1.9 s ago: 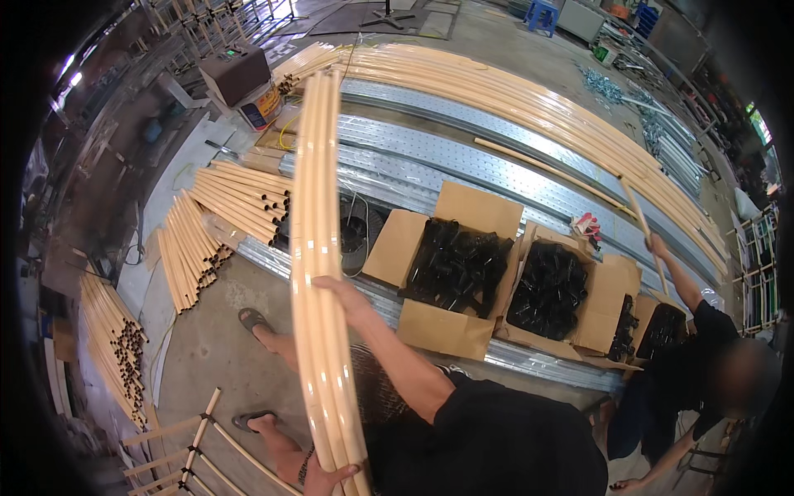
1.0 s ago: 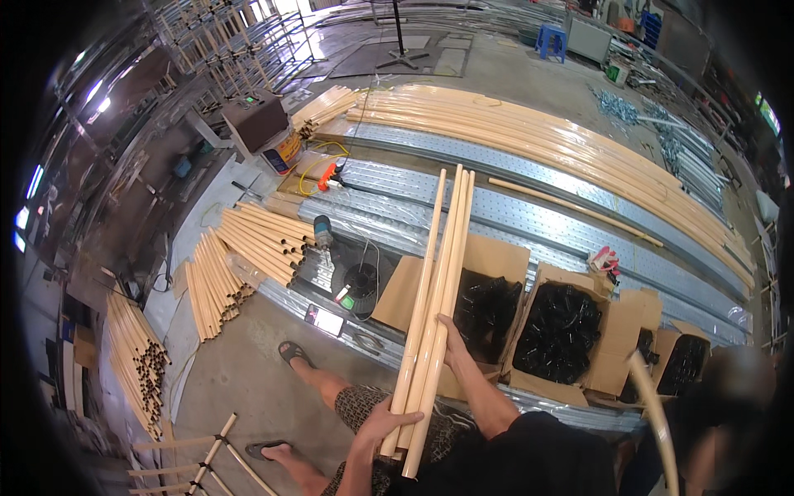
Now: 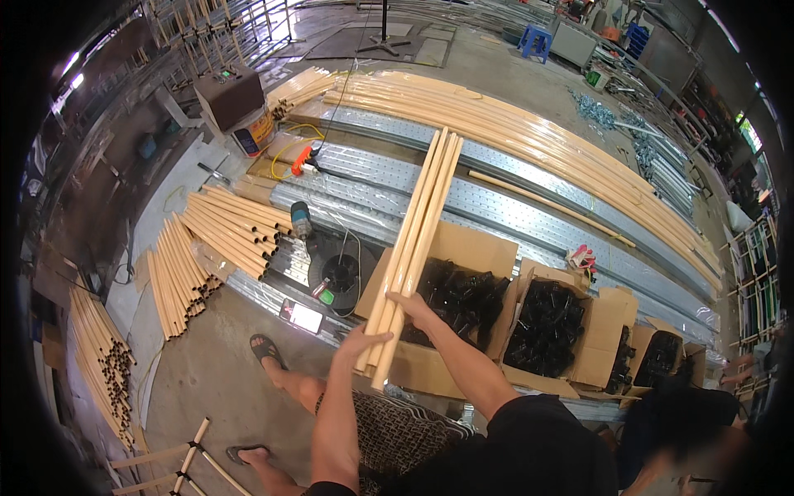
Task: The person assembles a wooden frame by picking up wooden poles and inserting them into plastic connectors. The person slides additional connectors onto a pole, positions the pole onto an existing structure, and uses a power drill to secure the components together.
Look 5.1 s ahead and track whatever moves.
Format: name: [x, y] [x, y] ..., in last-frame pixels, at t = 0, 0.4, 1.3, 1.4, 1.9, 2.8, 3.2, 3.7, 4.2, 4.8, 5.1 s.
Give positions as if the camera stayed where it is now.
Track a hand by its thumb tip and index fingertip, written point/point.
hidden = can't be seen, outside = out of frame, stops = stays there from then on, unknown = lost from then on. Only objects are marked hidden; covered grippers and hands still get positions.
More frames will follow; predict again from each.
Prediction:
bundle of wooden poles: [416, 246] [411, 230] [386, 243] stops
long wooden pole: [403, 242] [393, 221] [354, 228] [354, 228] [354, 228] [354, 228] [363, 221] [354, 223] [395, 214] [413, 229] [397, 158]
left hand: [393, 336]/[381, 327] [370, 338]/[357, 316] [331, 382]/[321, 370] [306, 409]/[290, 398] [323, 446]/[321, 445] [321, 429]/[317, 425] [337, 413]/[336, 410] [344, 412]/[346, 410] [346, 403]/[347, 400] [352, 391]/[354, 387] [351, 397]/[355, 392]
right hand: [388, 294]/[390, 294] [376, 340]/[388, 318] [423, 377]/[420, 372] [421, 358]/[420, 345] [424, 364]/[432, 347] [361, 307]/[362, 303] [321, 293]/[332, 302] [313, 298]/[315, 308] [366, 278]/[372, 290] [407, 317]/[421, 325] [392, 304]/[404, 316]

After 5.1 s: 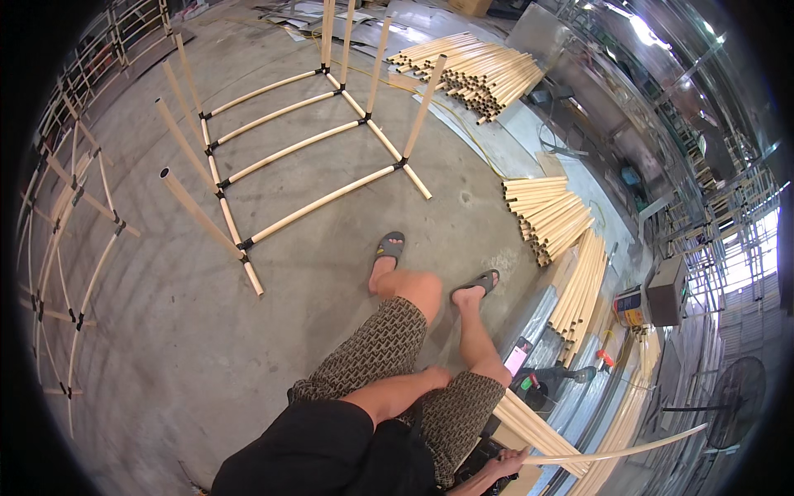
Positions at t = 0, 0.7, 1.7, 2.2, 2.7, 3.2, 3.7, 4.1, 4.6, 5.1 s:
long wooden pole: [608, 455] [653, 434] [458, 209] [459, 155] [393, 86] [383, 62] [378, 84] [383, 93] [391, 92] [399, 96]
left hand: [446, 387]/[443, 387] [451, 374]/[449, 376] [449, 224]/[480, 239] [396, 156]/[410, 159] [342, 115]/[371, 111] [384, 110]/[363, 115] [415, 140]/[405, 127] [424, 146]/[415, 138] [434, 148]/[427, 140] [428, 141]/[421, 136]
right hand: [530, 449]/[518, 456] [572, 415]/[559, 429] [523, 365]/[536, 369] [496, 333]/[509, 333] [459, 263]/[471, 264] [422, 212]/[428, 224] [398, 182]/[404, 191] [405, 191]/[412, 193] [406, 195]/[413, 196] [434, 203]/[437, 207]

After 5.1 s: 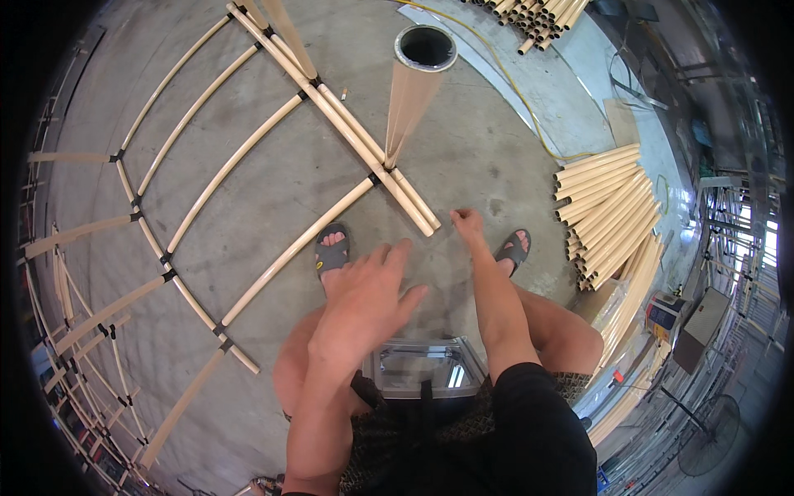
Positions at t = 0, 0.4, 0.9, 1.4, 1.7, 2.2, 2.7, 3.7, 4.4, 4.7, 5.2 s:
long wooden pole: [337, 120] [338, 121] [328, 116] [312, 119] [288, 124] [252, 125] [233, 139] [191, 214] outside outside outside
left hand: [419, 288]/[405, 247] [419, 290]/[403, 246] [419, 290]/[401, 247] [427, 288]/[412, 246] [429, 285]/[411, 244] [430, 284]/[414, 245] [436, 261]/[420, 238] [432, 280]/[430, 259] [429, 301]/[420, 286] [437, 336]/[423, 317] [386, 334]/[385, 310]
right hand: [450, 211]/[455, 212] [423, 236]/[437, 230] [423, 235]/[434, 229] [429, 234]/[438, 230] [430, 234]/[439, 227] [435, 240]/[438, 240] [432, 235]/[435, 237] [374, 261]/[381, 264] [427, 389]/[436, 391] [440, 433]/[450, 436] [401, 445]/[410, 445]

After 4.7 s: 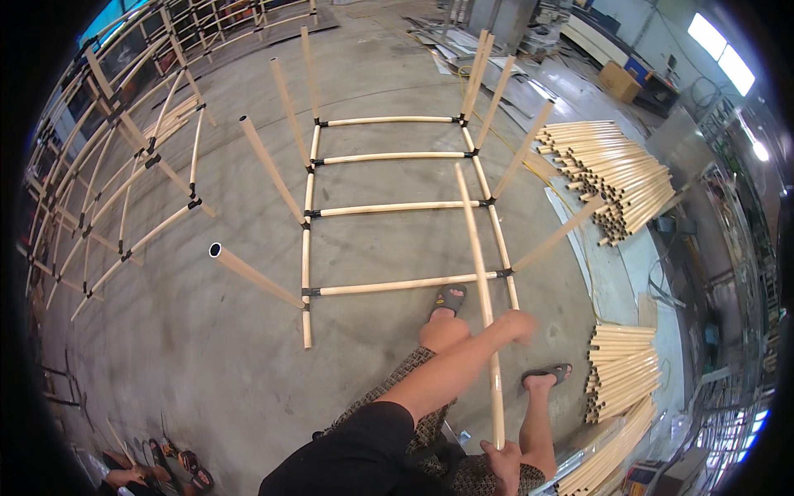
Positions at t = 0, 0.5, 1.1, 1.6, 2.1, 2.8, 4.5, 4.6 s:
long wooden pole: [483, 291] [463, 299] [445, 298] [439, 303] [435, 308] [466, 345] outside outside
left hand: [524, 348]/[517, 338] [474, 353]/[481, 338] [439, 386]/[440, 372] [436, 383]/[439, 371] [435, 384]/[438, 369] [470, 374]/[480, 349] outside outside
right hand: [483, 443]/[488, 451] [447, 440]/[450, 448] [415, 432]/[415, 437] [402, 429]/[403, 434] [402, 427]/[403, 432] outside outside outside

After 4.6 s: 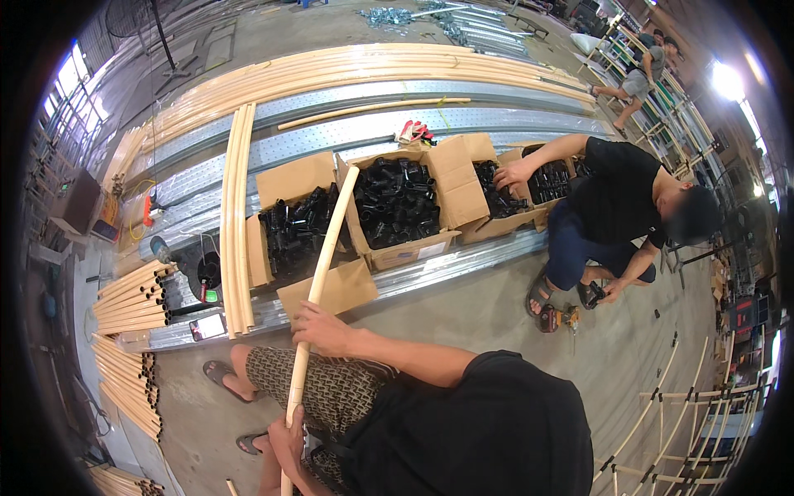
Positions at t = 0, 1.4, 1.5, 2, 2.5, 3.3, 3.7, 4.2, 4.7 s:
long wooden pole: [310, 310] [358, 264] [362, 260] [380, 276] [409, 322] [370, 330] stops
black plastic connector: hidden hidden hidden hidden hidden [340, 341] [349, 393] [303, 397] [267, 415]
left hand: [299, 408]/[298, 421] [370, 367]/[369, 379] [375, 366]/[376, 378] [402, 354]/[396, 368] [423, 321]/[409, 343] [368, 360]/[348, 363] [337, 389]/[335, 385] [292, 400]/[291, 394] [256, 421]/[255, 411]
right hand: [311, 343]/[298, 342] [512, 190]/[515, 186] [518, 200]/[520, 196] [523, 202]/[524, 197] [501, 175]/[502, 179] [378, 332]/[357, 331] [348, 360]/[334, 361] [266, 271]/[263, 265] [279, 312]/[274, 309]

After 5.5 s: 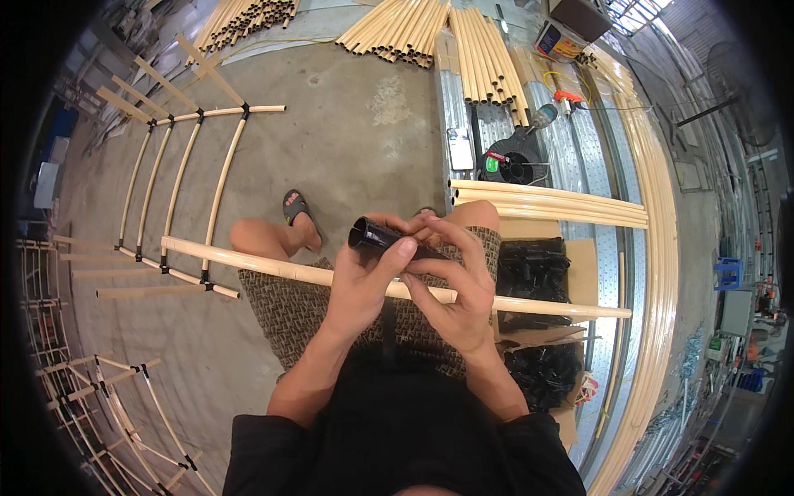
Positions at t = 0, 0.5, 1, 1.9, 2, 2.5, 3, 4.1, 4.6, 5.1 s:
long wooden pole: [399, 290] [399, 290] [382, 287] [356, 274] [354, 272] [358, 273] [359, 274] [350, 278] [332, 255] [351, 289]
black plastic connector: [392, 243] [386, 243] [168, 253] [169, 233] [167, 231] [172, 228] [174, 232] [174, 230] [223, 217] [205, 245]
left hand: [408, 245]/[407, 226] [401, 242]/[404, 229] [158, 242]/[163, 237] [159, 219]/[165, 214] [162, 215]/[167, 210] [177, 219]/[176, 219] [178, 226]/[173, 220] [182, 230]/[175, 221] [236, 222]/[222, 201] [217, 244]/[203, 229]
right hand: [412, 277]/[418, 263] [403, 280]/[412, 264] [421, 307]/[428, 286] [418, 294]/[422, 277] [417, 293]/[421, 276] [415, 293]/[421, 275] [415, 293]/[421, 276] [403, 301]/[413, 283] [381, 285]/[387, 263] [362, 306]/[370, 283]

